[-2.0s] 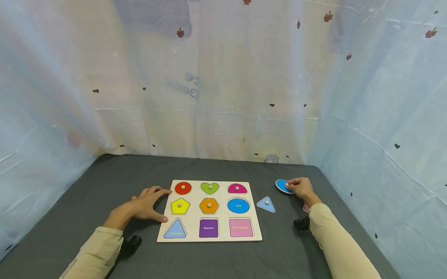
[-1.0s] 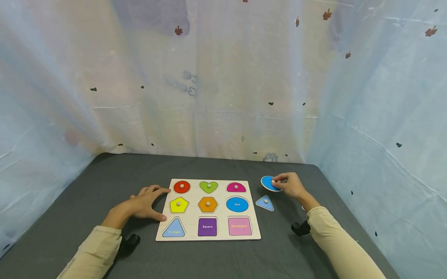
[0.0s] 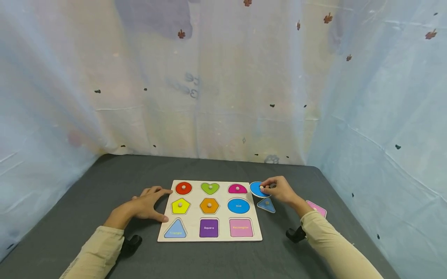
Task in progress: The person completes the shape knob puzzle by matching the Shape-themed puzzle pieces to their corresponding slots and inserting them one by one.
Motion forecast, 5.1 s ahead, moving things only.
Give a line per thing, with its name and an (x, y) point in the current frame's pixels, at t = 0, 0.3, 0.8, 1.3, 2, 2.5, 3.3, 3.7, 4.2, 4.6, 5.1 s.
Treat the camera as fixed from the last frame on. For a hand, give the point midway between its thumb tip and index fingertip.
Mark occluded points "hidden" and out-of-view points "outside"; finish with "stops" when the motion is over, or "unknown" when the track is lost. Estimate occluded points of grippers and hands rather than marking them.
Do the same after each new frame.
blue oval puzzle piece: (261, 190) (256, 192) (252, 195) (245, 201) (240, 205) stops
right hand: (258, 189) (255, 191) (250, 195) (244, 200) (238, 204) (237, 205) (236, 205) (236, 206) (236, 206) (237, 203) (248, 195)

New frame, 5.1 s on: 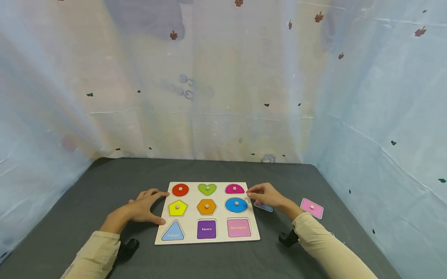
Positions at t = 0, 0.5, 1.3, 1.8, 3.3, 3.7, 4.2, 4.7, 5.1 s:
light blue triangle puzzle piece: (264, 207) (264, 207) (264, 204) (264, 204) (244, 196) (235, 198) (225, 200) (215, 203) (210, 209)
right hand: (245, 194) (254, 197) (260, 203) (260, 204) (241, 197) (233, 198) (222, 200) (212, 204) (208, 210)

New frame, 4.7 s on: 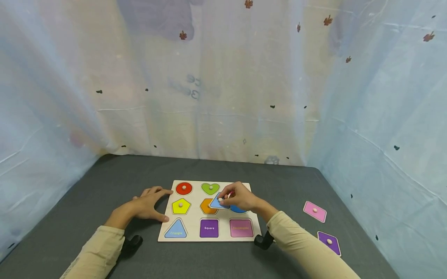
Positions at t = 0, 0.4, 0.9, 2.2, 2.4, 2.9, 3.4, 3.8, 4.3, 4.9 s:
light blue triangle puzzle piece: (219, 202) (214, 207) (207, 210) (186, 224) (182, 227) (177, 229) stops
right hand: (216, 203) (211, 209) (205, 211) (182, 225) (179, 227) (174, 229) stops

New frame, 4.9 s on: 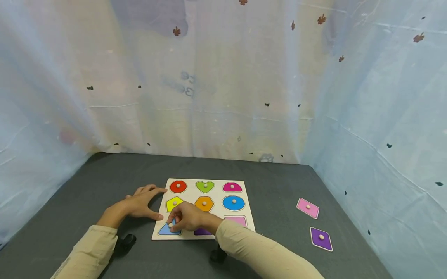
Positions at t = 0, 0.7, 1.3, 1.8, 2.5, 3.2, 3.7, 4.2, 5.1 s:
right hand: (166, 230) (167, 231) (170, 223) (185, 215) (208, 206) (238, 206) (263, 208) (279, 211) (311, 224)

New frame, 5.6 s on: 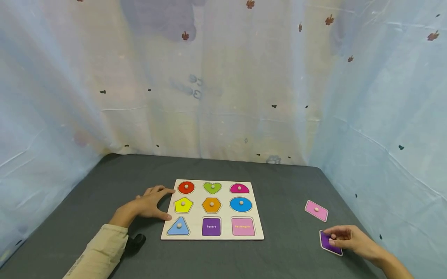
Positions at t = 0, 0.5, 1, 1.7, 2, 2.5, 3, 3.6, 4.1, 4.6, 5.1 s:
purple square puzzle piece: (331, 243) (330, 243) (331, 242) (320, 234) (312, 232) (300, 228) (289, 226) (276, 224) (267, 223) (257, 222) (248, 222)
right hand: (327, 239) (329, 243) (329, 243) (318, 234) (310, 231) (298, 227) (286, 225) (273, 223) (263, 223) (253, 222) (244, 223)

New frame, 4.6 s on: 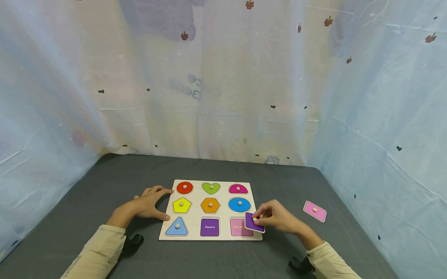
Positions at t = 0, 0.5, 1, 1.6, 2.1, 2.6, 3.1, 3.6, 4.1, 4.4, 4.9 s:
purple square puzzle piece: (255, 222) (246, 222) (236, 224) (223, 225) (214, 225) (211, 225) stops
right hand: (251, 223) (242, 223) (232, 225) (219, 226) (211, 227) (207, 226) stops

